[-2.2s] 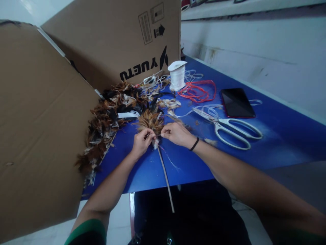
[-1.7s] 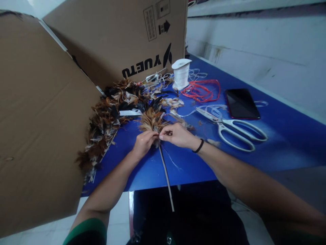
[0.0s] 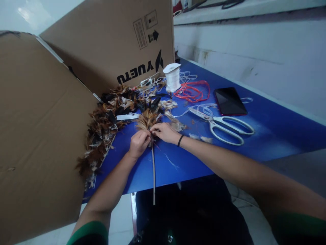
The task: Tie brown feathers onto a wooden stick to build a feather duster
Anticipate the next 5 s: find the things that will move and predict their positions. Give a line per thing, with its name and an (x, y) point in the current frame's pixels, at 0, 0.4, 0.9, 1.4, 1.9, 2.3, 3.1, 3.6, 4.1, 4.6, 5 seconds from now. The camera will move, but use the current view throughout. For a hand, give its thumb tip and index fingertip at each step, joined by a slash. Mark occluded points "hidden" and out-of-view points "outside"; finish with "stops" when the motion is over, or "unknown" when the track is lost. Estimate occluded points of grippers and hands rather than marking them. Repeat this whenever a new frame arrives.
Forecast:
feather duster on wooden stick: (150, 128) (150, 127) (150, 127) (151, 130) (150, 127) (147, 126) (144, 126) stops
left hand: (150, 136)/(151, 138) (149, 136)/(150, 136) (149, 135)/(148, 134) (147, 136)/(146, 134) (146, 132)/(146, 135) (148, 132)/(143, 132) (142, 130)/(140, 131) (142, 129)/(138, 130) (143, 128)/(139, 130) (140, 129)/(138, 130) (144, 130)/(142, 130)
right hand: (153, 132)/(150, 133) (153, 133)/(149, 134) (153, 133)/(151, 133) (157, 132)/(156, 134) (155, 133)/(153, 134) (159, 120)/(155, 121) (160, 119)/(158, 120) (158, 124)/(156, 126) (152, 133)/(150, 135) (153, 136)/(153, 139) (151, 143)/(149, 142)

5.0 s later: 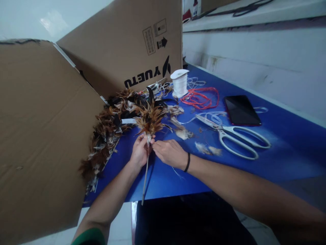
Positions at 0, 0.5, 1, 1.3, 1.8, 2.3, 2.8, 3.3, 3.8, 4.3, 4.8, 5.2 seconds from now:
feather duster on wooden stick: (149, 130) (143, 127) (157, 133) (156, 131) (121, 123) (115, 123) stops
short white string piece: hidden hidden hidden hidden hidden hidden hidden hidden hidden hidden (140, 95) (134, 116)
left hand: (149, 135)/(146, 135) (145, 134)/(145, 135) (155, 142)/(155, 143) (153, 139)/(155, 144) (125, 128)/(129, 129) (120, 127)/(125, 128) stops
right hand: (155, 149)/(153, 148) (155, 145)/(156, 148) (152, 138)/(154, 142) (152, 140)/(153, 141) (166, 115)/(168, 106) (162, 119)/(164, 115) (157, 118)/(159, 115) (158, 111)/(156, 109) (169, 101)/(167, 102) (161, 110)/(162, 111) (158, 92)/(160, 91) (169, 115)/(171, 113)

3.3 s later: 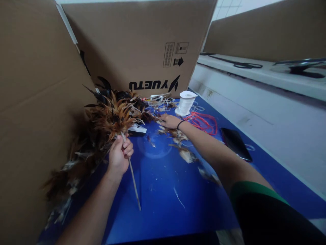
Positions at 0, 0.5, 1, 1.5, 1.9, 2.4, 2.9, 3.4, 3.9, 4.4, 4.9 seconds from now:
feather duster on wooden stick: (118, 128) (119, 128) (118, 127) (119, 125) (120, 126) (123, 128) (131, 132) (137, 135) (137, 133) (134, 131) (117, 126)
reddish-brown feather tuft: hidden (172, 130) (172, 130) (172, 130) (169, 128) (175, 109) (153, 125) (138, 130) (140, 131) hidden hidden
short white string piece: hidden hidden hidden (167, 106) (154, 128) stops
left hand: (123, 133)/(128, 136) (123, 134)/(129, 136) (122, 135)/(128, 136) (123, 134)/(129, 136) (124, 133)/(130, 136) (126, 135)/(132, 137) (133, 137)/(135, 144) (137, 140)/(141, 144) (143, 142)/(142, 146) (141, 141)/(138, 145) (124, 133)/(128, 135)
right hand: (160, 124)/(158, 120) (178, 118)/(175, 118) (166, 123)/(166, 125) (171, 106)/(173, 105) (174, 131)/(175, 130) (177, 118)/(181, 117) (155, 132)/(157, 123) (143, 140)/(142, 133) (144, 137)/(140, 134) (144, 132)/(142, 125) (150, 119)/(149, 112)

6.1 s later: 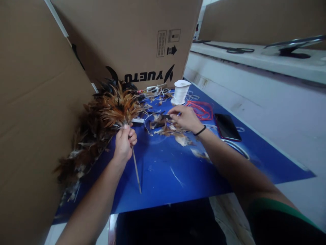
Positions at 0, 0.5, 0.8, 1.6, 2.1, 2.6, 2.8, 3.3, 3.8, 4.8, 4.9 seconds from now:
feather duster on wooden stick: (124, 118) (129, 119) (135, 121) (145, 122) (134, 121) (136, 120) (138, 121) (140, 123) (133, 121) (140, 126) (141, 127)
dark feather tuft: (160, 120) (154, 124) (146, 127) (145, 125) hidden hidden hidden hidden hidden hidden hidden
grey-brown feather: hidden hidden hidden hidden hidden hidden hidden hidden (156, 122) (142, 132) (135, 134)
left hand: (129, 123)/(132, 126) (133, 125)/(138, 127) (138, 127)/(141, 131) (146, 133)/(147, 137) (142, 132)/(136, 137) (141, 131)/(139, 135) (142, 132)/(141, 135) (145, 134)/(143, 139) (141, 130)/(136, 136) (148, 135)/(145, 142) (149, 136)/(146, 144)
right hand: (172, 115)/(167, 114) (159, 128)/(157, 129) (153, 122)/(147, 126) (147, 128)/(146, 134) (148, 124)/(140, 123) (139, 127)/(144, 129) (140, 128)/(149, 129) (140, 131)/(145, 130) (164, 121)/(161, 121) (150, 132)/(145, 132) (144, 135)/(138, 138)

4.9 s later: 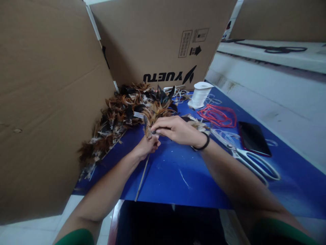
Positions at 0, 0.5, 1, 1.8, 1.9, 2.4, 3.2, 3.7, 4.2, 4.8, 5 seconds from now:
feather duster on wooden stick: (155, 124) (157, 126) (159, 127) (162, 129) (162, 129) (163, 130) (162, 130) (158, 126) (152, 121) (171, 115) (176, 118)
grey-brown feather: (149, 129) (153, 130) (156, 125) hidden hidden hidden hidden hidden hidden hidden hidden
left hand: (162, 135)/(158, 141) (164, 138)/(160, 141) (166, 139)/(161, 144) (168, 141)/(162, 145) (167, 141)/(162, 147) (168, 141)/(162, 148) (164, 139)/(161, 149) (161, 134)/(158, 143) (159, 129)/(155, 138) (166, 137)/(162, 134) (174, 142)/(171, 138)
right hand: (158, 131)/(151, 133) (161, 131)/(156, 135) (163, 127)/(161, 133) (163, 135)/(157, 141) (163, 133)/(157, 140) (160, 135)/(159, 138) (155, 139)/(157, 138) (174, 111)/(173, 112) (161, 134)/(162, 138) (158, 119)/(157, 122) (163, 120)/(158, 125)

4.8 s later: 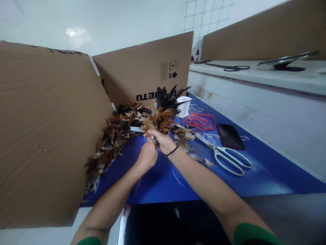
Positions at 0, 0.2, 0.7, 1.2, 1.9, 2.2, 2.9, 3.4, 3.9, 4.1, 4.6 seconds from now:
feather duster on wooden stick: (158, 127) (162, 128) (161, 131) (158, 133) (133, 125) (123, 124) (126, 125) (128, 125) (128, 126) (129, 127) (133, 128)
light tan feather: hidden hidden hidden hidden hidden hidden hidden hidden (168, 107) (165, 100) (150, 114)
left hand: (157, 144)/(154, 142) (163, 147)/(161, 144) (158, 136)/(165, 144) (158, 144)/(161, 150) (142, 133)/(141, 137) (132, 131)/(132, 135) (134, 131)/(133, 137) (136, 132)/(136, 138) (135, 133)/(135, 141) (136, 133)/(136, 141) (138, 134)/(139, 139)
right hand: (149, 131)/(148, 133) (153, 131)/(149, 135) (155, 133)/(147, 137) (150, 139)/(142, 142) (146, 144)/(146, 143) (159, 136)/(157, 135) (162, 128)/(164, 128) (164, 121)/(166, 122) (169, 110)/(168, 112) (167, 101)/(166, 101) (151, 115)/(152, 111)

